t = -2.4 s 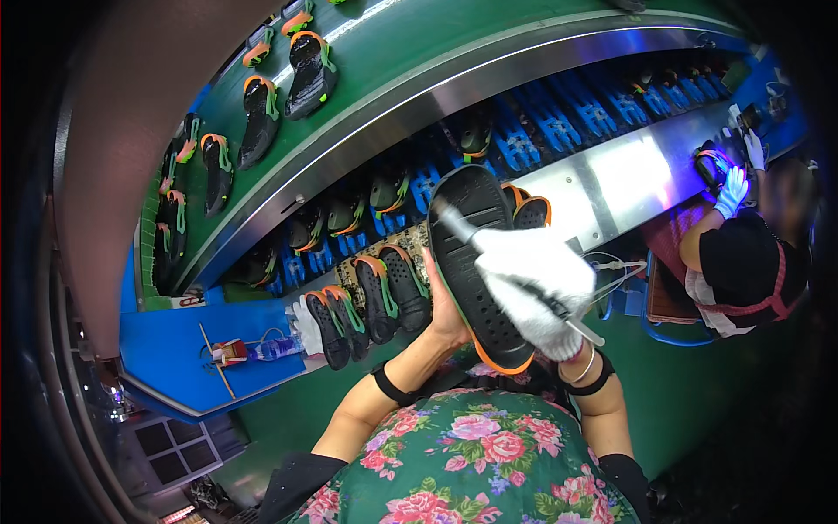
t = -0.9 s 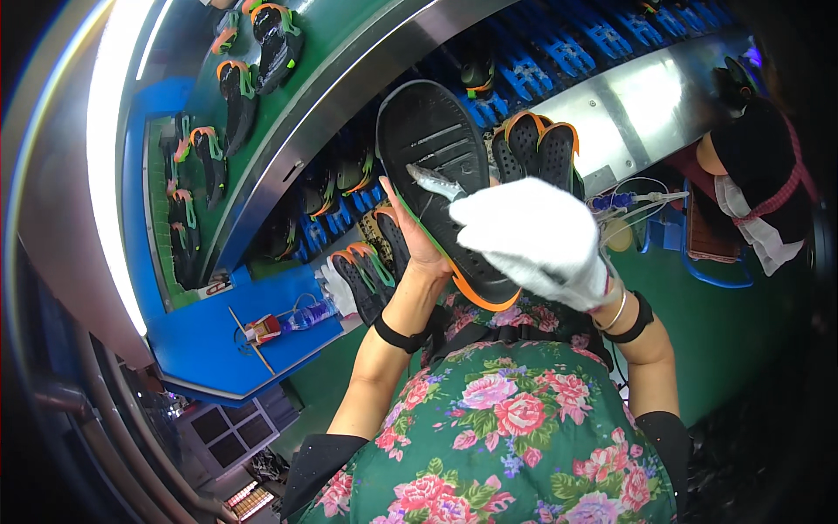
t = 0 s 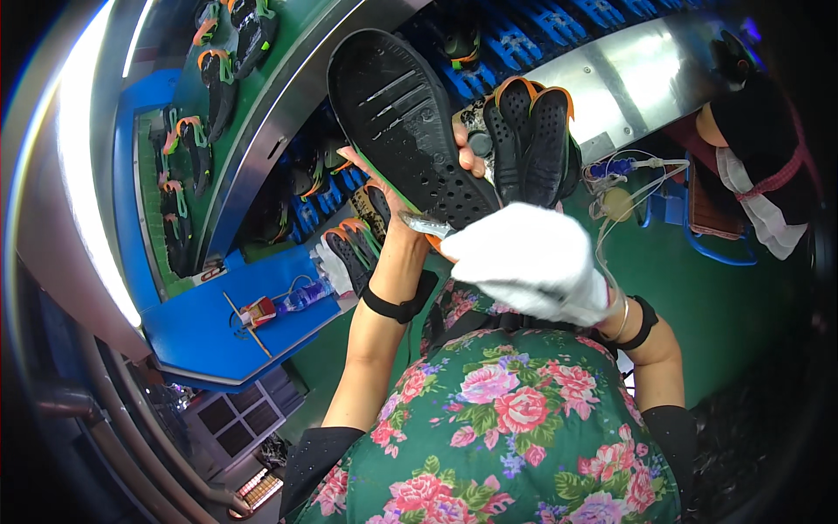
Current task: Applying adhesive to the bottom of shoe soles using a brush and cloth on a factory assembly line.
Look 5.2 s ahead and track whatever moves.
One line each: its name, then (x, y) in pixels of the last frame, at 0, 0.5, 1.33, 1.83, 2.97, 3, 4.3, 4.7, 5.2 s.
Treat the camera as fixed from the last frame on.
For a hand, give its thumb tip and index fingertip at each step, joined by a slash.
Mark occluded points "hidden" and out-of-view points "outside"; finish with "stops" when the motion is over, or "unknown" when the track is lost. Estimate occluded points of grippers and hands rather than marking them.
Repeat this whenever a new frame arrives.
adhesive brush with feed tube: (452, 236) (468, 238) (474, 229) (474, 216) (489, 212) (483, 215) (492, 231) (498, 252) (530, 162)
black sole with orange heel rim: (412, 140) (399, 145) (388, 140) (387, 121) (407, 108) (406, 110) (497, 134) (490, 146) (494, 149)
left hand: (333, 154)/(456, 121) (312, 176)/(433, 126) (303, 178)/(424, 116) (305, 158)/(431, 99) (316, 140)/(447, 88) (317, 142)/(448, 85) (400, 96)/(516, 111) (422, 86)/(506, 111) (500, 156)/(519, 150)
right hand: (482, 276)/(461, 262) (492, 261)/(483, 252) (496, 264)/(487, 252) (502, 251)/(488, 237) (512, 252)/(497, 242) (511, 257)/(492, 248) (510, 273)/(492, 260) (518, 267)/(515, 262) (547, 175)/(538, 164)

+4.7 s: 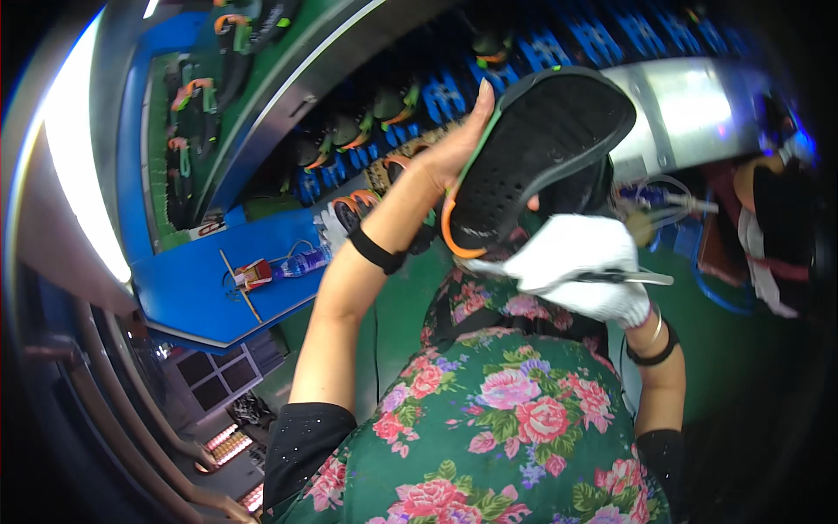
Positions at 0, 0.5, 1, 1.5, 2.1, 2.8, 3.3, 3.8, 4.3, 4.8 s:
adhesive brush with feed tube: (521, 272) (572, 188) (575, 169) (590, 116) (585, 137) (566, 158) (533, 198) (550, 195) (546, 212) (543, 250)
black sole with orange heel rim: (530, 157) (522, 159) (531, 142) (561, 159) (552, 134) (543, 77) (555, 61) (556, 69) (587, 94) (623, 133)
left hand: (475, 80)/(554, 125) (535, 167)/(555, 164) (477, 162)/(534, 151) (500, 158)/(567, 158) (490, 140)/(561, 146) (454, 93)/(558, 77) (449, 75)/(563, 63) (431, 80)/(558, 72) (492, 77)/(583, 97) (516, 103)/(569, 118)
right hand: (538, 291)/(537, 286) (585, 204)/(580, 194) (585, 204)/(587, 194) (593, 205)/(573, 165) (593, 193)/(593, 178) (575, 217)/(571, 177) (537, 253)/(532, 241) (564, 235)/(562, 222) (552, 267)/(539, 250) (558, 289)/(544, 281)

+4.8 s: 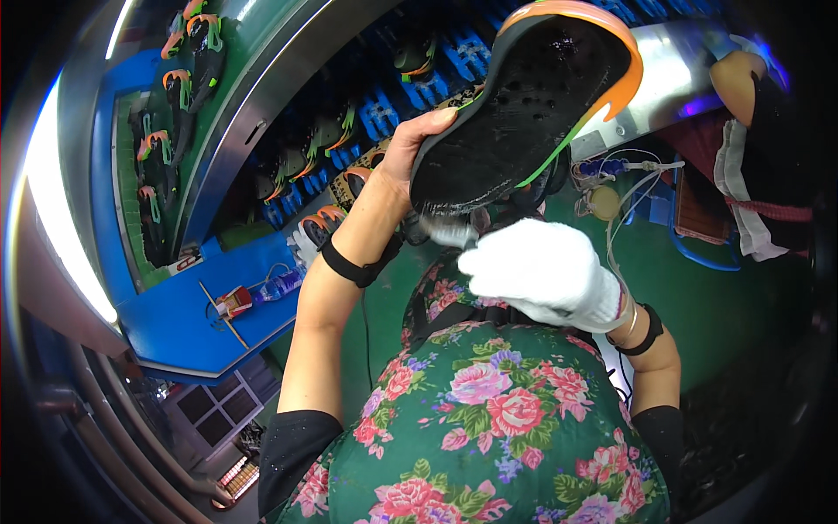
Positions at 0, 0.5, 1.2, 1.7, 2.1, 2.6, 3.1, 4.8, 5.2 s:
adhesive brush with feed tube: (477, 241) (491, 184) (581, 131) (609, 194) (646, 216) (638, 193) (609, 202) (544, 189) (542, 164)
black sole with orange heel rim: (521, 115) (496, 84) (506, 142) (529, 117) (584, 124) (579, 120) (595, 116) stops
black sole with orange heel rim: hidden hidden hidden hidden hidden hidden hidden (499, 203) (501, 171)
left hand: (432, 106)/(488, 108) (422, 78)/(517, 84) (457, 136)/(520, 145) (487, 112)/(524, 122) (565, 114)/(580, 126) (552, 121)/(545, 111) unknown
right hand: (500, 276)/(480, 271) (511, 233)/(500, 217) (562, 139)/(558, 120) (602, 204)/(599, 180) (646, 226)/(652, 214) (642, 202)/(647, 191) (618, 211)/(613, 200) (534, 199)/(529, 170) (559, 194)/(555, 167)

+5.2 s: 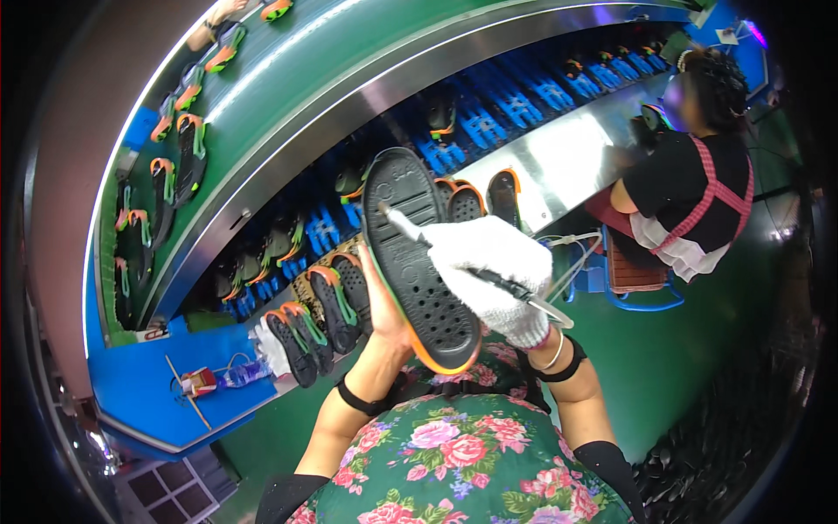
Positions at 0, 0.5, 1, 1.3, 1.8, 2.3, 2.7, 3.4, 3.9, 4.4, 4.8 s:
adhesive brush with feed tube: (439, 245) (405, 252) (413, 220) (411, 227) (403, 265) (419, 259) (422, 255) (432, 260) (443, 268) (431, 278) (447, 267)
black sole with orange heel rim: (419, 259) (408, 273) (413, 260) (401, 247) (392, 237) (378, 229) (377, 200) (381, 185) (381, 181) (383, 184) (386, 186)
left hand: (355, 250)/(407, 221) (352, 271)/(423, 249) (359, 252)/(422, 228) (356, 251)/(409, 226) (348, 248)/(418, 230) (321, 241)/(412, 231) (331, 221)/(406, 209) (348, 201)/(403, 197) (355, 200)/(402, 191) (324, 210)/(405, 195) (316, 212)/(407, 194)
right hand: (454, 264)/(446, 245) (428, 290)/(410, 273) (436, 264)/(419, 247) (432, 269)/(416, 252) (423, 305)/(406, 289) (433, 303)/(419, 287) (443, 295)/(426, 281) (454, 297)/(440, 279) (462, 293)/(453, 279) (450, 311)/(436, 298) (461, 295)/(454, 281)

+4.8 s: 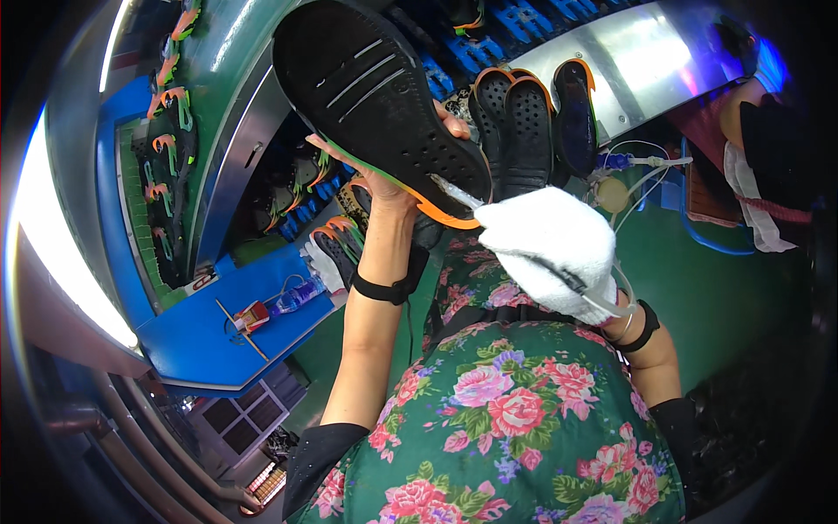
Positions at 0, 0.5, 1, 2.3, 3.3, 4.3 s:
adhesive brush with feed tube: (484, 211) (470, 252) (478, 236) (478, 115) (456, 150) (450, 208)
black sole with orange heel rim: (380, 111) (451, 135) (497, 149) (462, 160) (452, 132) (394, 116)
left hand: (305, 154)/(426, 106) (330, 126)/(462, 93) (422, 111)/(483, 118) (416, 174)/(486, 144) (411, 148)/(499, 123) (358, 135)/(441, 83)
right hand: (504, 248)/(491, 235) (499, 291)/(477, 283) (506, 283)/(480, 276) (514, 190)/(481, 154) (483, 202)/(461, 181) (479, 257)/(459, 250)

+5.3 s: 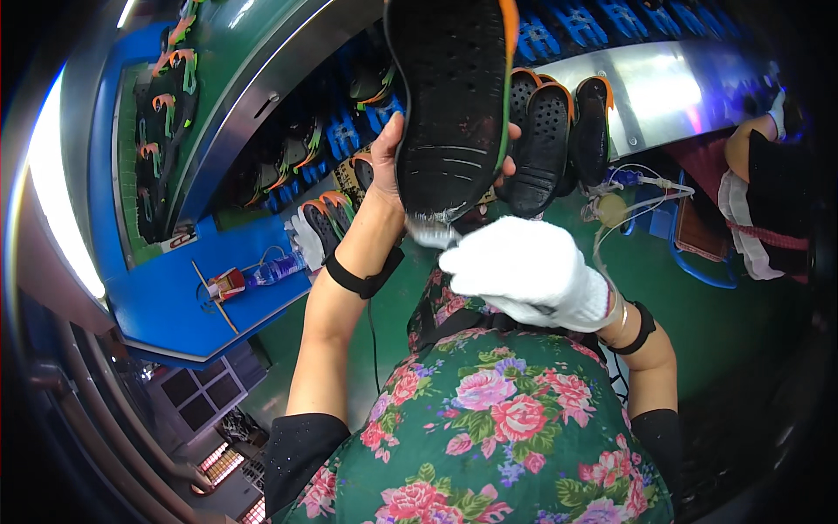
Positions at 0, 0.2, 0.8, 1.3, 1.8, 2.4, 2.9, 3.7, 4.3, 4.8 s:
adhesive brush with feed tube: (458, 242) (468, 213) (470, 219) (513, 164) (514, 186) (533, 195) (555, 208) (509, 161) (470, 84) (494, 108)
black sole with orange heel rim: (452, 105) (474, 109) (465, 83) (379, 103) (207, 13) stops
black sole with orange heel rim: hidden hidden hidden hidden hidden hidden (276, 53) (481, 213) (462, 163) (477, 164)
left hand: (377, 104)/(492, 93) (398, 107)/(499, 110) (404, 85)/(495, 90) (316, 141)/(423, 94) (212, 58)/(269, 11) outside (198, 111)/(186, 98) (421, 175)/(515, 192) (387, 155)/(468, 119) (401, 160)/(479, 134)
right hand: (478, 286)/(458, 277) (491, 265)/(471, 248) (488, 244)/(482, 231) (530, 181)/(527, 161) (521, 192)/(514, 168) (539, 200)/(536, 176) (571, 216)/(562, 203) (520, 180)/(513, 151) (503, 153)/(482, 113) (504, 186)/(484, 154)

